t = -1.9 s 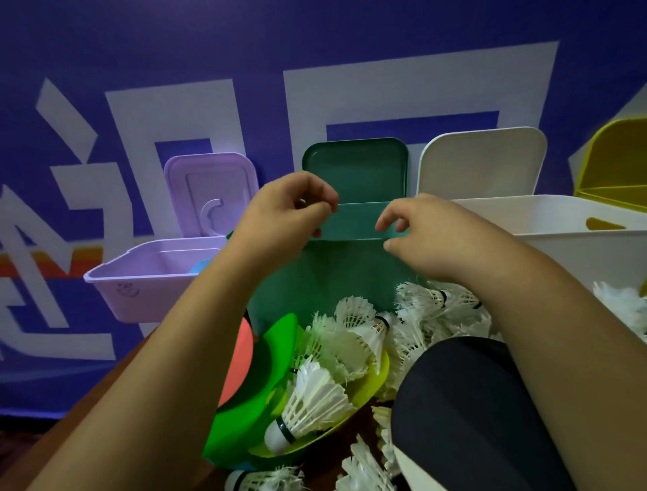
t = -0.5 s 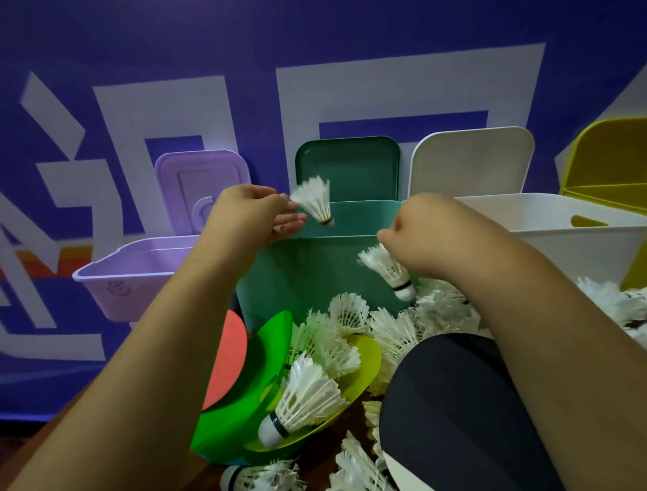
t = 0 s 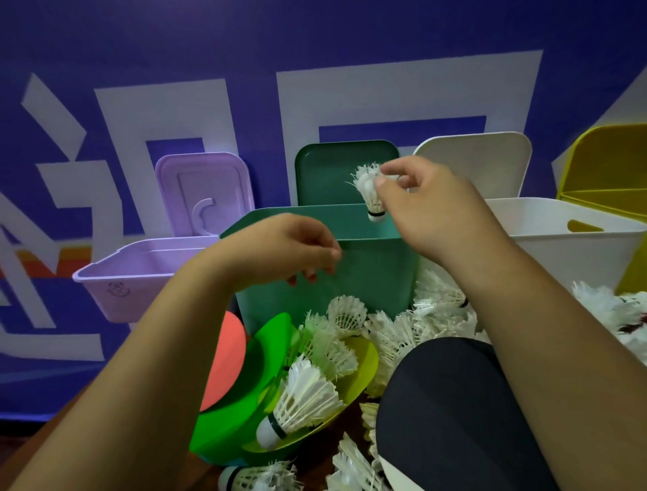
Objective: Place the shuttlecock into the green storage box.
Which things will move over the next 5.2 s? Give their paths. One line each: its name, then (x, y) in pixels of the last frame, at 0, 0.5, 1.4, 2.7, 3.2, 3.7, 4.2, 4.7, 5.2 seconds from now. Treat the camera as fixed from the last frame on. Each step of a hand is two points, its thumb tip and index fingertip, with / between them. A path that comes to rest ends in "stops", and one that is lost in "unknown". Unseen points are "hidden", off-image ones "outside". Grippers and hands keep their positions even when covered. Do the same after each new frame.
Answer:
white feather shuttlecock: (317, 335) (317, 335) (306, 212) hidden hidden hidden hidden hidden hidden
white feather shuttlecock: (347, 315) (347, 315) (336, 284) hidden hidden hidden hidden hidden hidden
white feather shuttlecock: (336, 358) (336, 358) (336, 358) (336, 358) (321, 376) (328, 356) (325, 309) (357, 203) (364, 208)
white feather shuttlecock: hidden hidden hidden hidden (295, 416) (289, 409) (312, 337) (293, 206) hidden
white feather shuttlecock: (298, 404) (298, 404) (298, 404) (298, 404) (298, 404) (258, 426) (312, 396) stops
left hand: (337, 252)/(339, 256) (312, 326)/(321, 316) (283, 200)/(283, 196) (311, 367)/(296, 354) (292, 387)/(273, 360) (295, 397)/(280, 366) (302, 313)/(298, 311) (269, 209)/(272, 213) (289, 204)/(285, 207)
right hand: (383, 171)/(378, 171) (358, 267)/(355, 282) (345, 269)/(352, 286) (331, 320)/(329, 331) (332, 357)/(321, 363) (334, 337)/(335, 346) (338, 294)/(352, 311) (394, 187)/(389, 201) (393, 210)/(398, 233)

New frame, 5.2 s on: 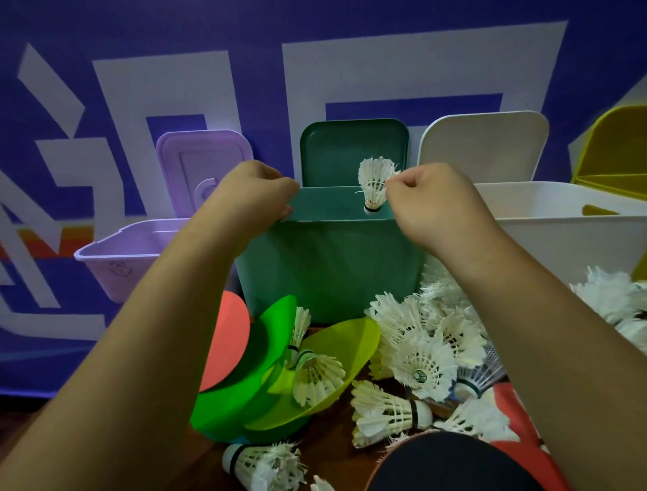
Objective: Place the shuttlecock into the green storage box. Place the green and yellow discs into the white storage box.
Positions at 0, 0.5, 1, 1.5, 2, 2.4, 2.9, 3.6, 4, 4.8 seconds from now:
white feather shuttlecock: (316, 376) (316, 376) (316, 376) (314, 376) (331, 315) (351, 244) (378, 152) (391, 159) hidden hidden
white feather shuttlecock: (298, 333) (298, 333) (298, 333) (298, 335) (309, 296) (316, 234) (309, 178) hidden hidden hidden
green plastic disc: (249, 368) (249, 368) (249, 368) (249, 368) (249, 368) (249, 368) (249, 368) (249, 368) (249, 368) (242, 386)
yellow plastic disc: (329, 362) (329, 362) (329, 362) (329, 362) (329, 362) (329, 362) (329, 362) (329, 362) (329, 362) (319, 380)
left hand: (295, 181)/(291, 184) (300, 186)/(305, 187) (331, 292)/(330, 292) (314, 318)/(296, 312) (322, 281)/(330, 279) (314, 215)/(323, 206) (295, 184)/(307, 178) (285, 207)/(312, 213) (287, 209)/(311, 215) (293, 374)/(271, 352)
right hand: (404, 188)/(409, 212) (386, 193)/(369, 183) (338, 292)/(341, 303) (321, 363)/(313, 368) (333, 286)/(329, 301) (368, 201)/(357, 225) (401, 164)/(403, 184) (404, 208)/(402, 191) (406, 226)/(402, 203) (376, 362)/(335, 330)

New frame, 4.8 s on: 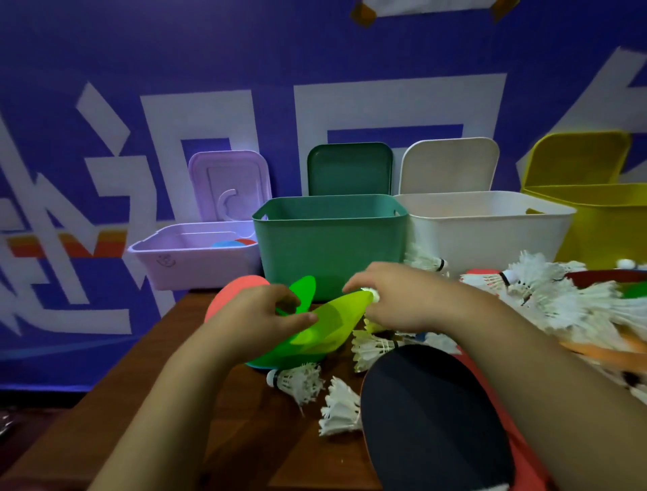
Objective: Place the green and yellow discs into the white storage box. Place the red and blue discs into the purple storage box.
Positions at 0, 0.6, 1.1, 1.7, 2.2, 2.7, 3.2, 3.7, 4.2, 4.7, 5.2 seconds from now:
green plastic disc: (293, 307) (291, 321) (298, 327) (314, 248) (422, 209) (483, 151) hidden hidden hidden hidden hidden
yellow plastic disc: (332, 323) (324, 327) (332, 322) (386, 257) (489, 221) (578, 166) (576, 175) (506, 211) hidden hidden hidden
red flat disc: (233, 293) (233, 293) (233, 293) (233, 293) (233, 293) (233, 293) (233, 293) (233, 293) (233, 293) (241, 309) (233, 306)
blue flat disc: (283, 365) (283, 365) (283, 365) (283, 365) (283, 365) (283, 365) (283, 365) (283, 365) (283, 365) (283, 365) (279, 347)
left hand: (315, 315)/(298, 308) (292, 300)/(291, 311) (290, 306)/(298, 298) (292, 245)/(299, 235) (387, 234)/(408, 218) (455, 193)/(467, 186) (452, 242)/(454, 215) (451, 257)/(451, 209) (320, 270)/(324, 268) (221, 310)/(197, 308) (208, 298)/(200, 292)
right hand: (369, 307)/(342, 290) (354, 307)/(347, 304) (365, 303)/(358, 299) (442, 238)/(429, 231) (559, 210)/(544, 202) (605, 191)/(597, 185) (605, 191)/(595, 188) (533, 216)/(521, 200) (391, 243)/(376, 253) (294, 315)/(299, 313) (297, 355)/(309, 324)

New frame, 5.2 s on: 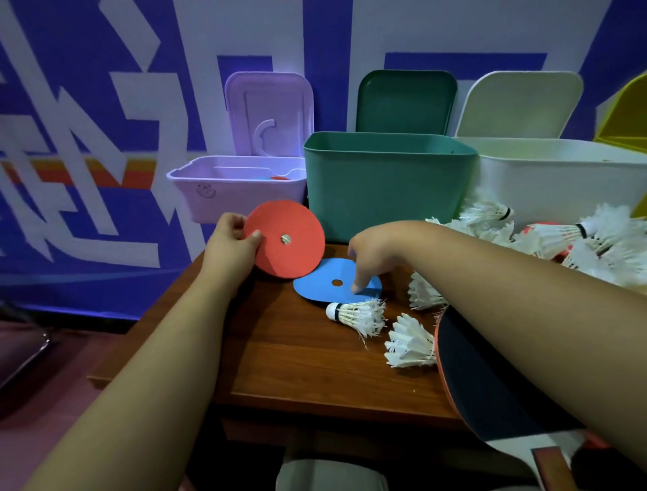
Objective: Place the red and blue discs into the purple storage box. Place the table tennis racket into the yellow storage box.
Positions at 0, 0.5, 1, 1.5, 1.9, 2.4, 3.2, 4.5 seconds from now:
red flat disc: (285, 239) (263, 213) (246, 184) (243, 175) (242, 168) (273, 169) (273, 169) hidden
blue flat disc: (337, 282) (337, 272) (336, 197) (322, 178) (309, 171) (276, 136) (283, 174) (283, 174)
black table tennis racket: (495, 390) (495, 390) (495, 390) (495, 390) (495, 390) (495, 390) (495, 390) (504, 359)
left hand: (259, 230)/(249, 224) (234, 218)/(227, 214) (218, 201)/(213, 194) (236, 183)/(202, 164) (240, 194)/(231, 159) (238, 178)/(236, 175) (228, 194)/(212, 163) (498, 297)/(480, 305)
right hand: (352, 292)/(360, 264) (349, 262)/(361, 250) (353, 182)/(361, 177) (352, 153)/(346, 155) (334, 149)/(324, 148) (292, 131)/(289, 143) (336, 153)/(312, 154) (635, 330)/(609, 324)

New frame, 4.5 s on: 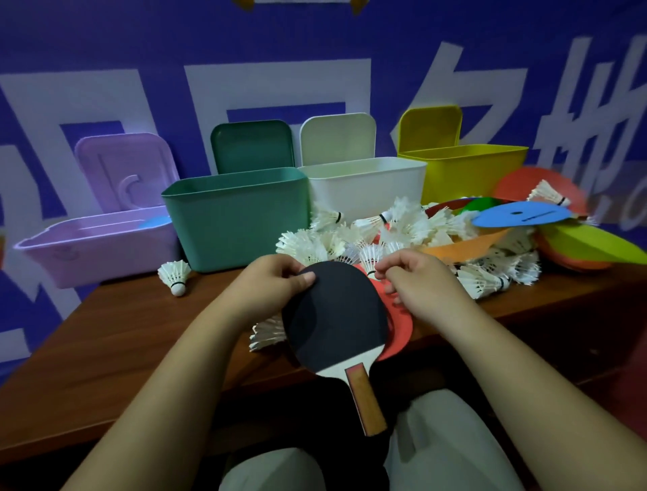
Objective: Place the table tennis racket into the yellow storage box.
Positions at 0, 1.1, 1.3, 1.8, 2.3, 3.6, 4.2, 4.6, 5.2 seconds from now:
black table tennis racket: (336, 319) (394, 248) (391, 249) (403, 240) (377, 197) (240, 197) (331, 165) (413, 145) (449, 149)
red flat disc: (396, 319) (396, 319) (384, 319) (379, 320) (336, 248) (126, 230) stops
left hand: (313, 274)/(305, 283) (350, 274)/(352, 270) (368, 308)/(356, 279) (367, 304)/(375, 271) (313, 218)/(310, 230) (107, 227)/(110, 224) (299, 157)/(305, 172) (375, 137)/(389, 143) (395, 166)/(390, 176)
right hand: (391, 271)/(376, 272) (433, 251)/(412, 257) (434, 251)/(416, 253) (442, 242)/(429, 241) (415, 199)/(403, 197) (252, 187)/(245, 192) (352, 157)/(345, 168) (445, 140)/(442, 140) (469, 141)/(469, 138)

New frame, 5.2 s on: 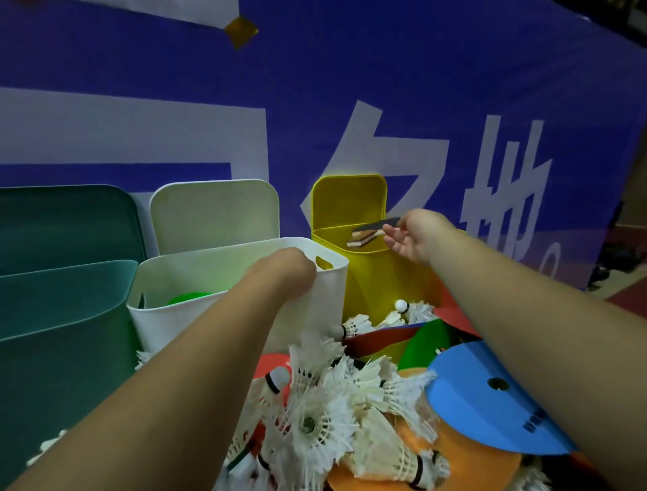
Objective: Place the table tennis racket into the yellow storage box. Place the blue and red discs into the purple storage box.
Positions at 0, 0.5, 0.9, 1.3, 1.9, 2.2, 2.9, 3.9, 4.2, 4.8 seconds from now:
blue disc with black lettering: (497, 395) (497, 395) (497, 395) (509, 394) (511, 335) (466, 312) (413, 251) outside outside outside
red disc with black lettering: (457, 318) (457, 318) (457, 318) (490, 322) (472, 320) (460, 316) (470, 272) (200, 282) outside outside
left hand: (301, 263)/(297, 274) (304, 256)/(302, 269) (409, 295)/(420, 288) (542, 339)/(501, 328) (501, 296)/(501, 320) (460, 256)/(461, 274) (390, 203)/(401, 206) outside outside outside
right hand: (402, 229)/(400, 223) (426, 232)/(409, 230) (524, 265)/(509, 269) (600, 367)/(542, 326) (540, 346)/(520, 336) (538, 345)/(515, 336) (580, 246)/(556, 246) (250, 299)/(229, 271) outside outside

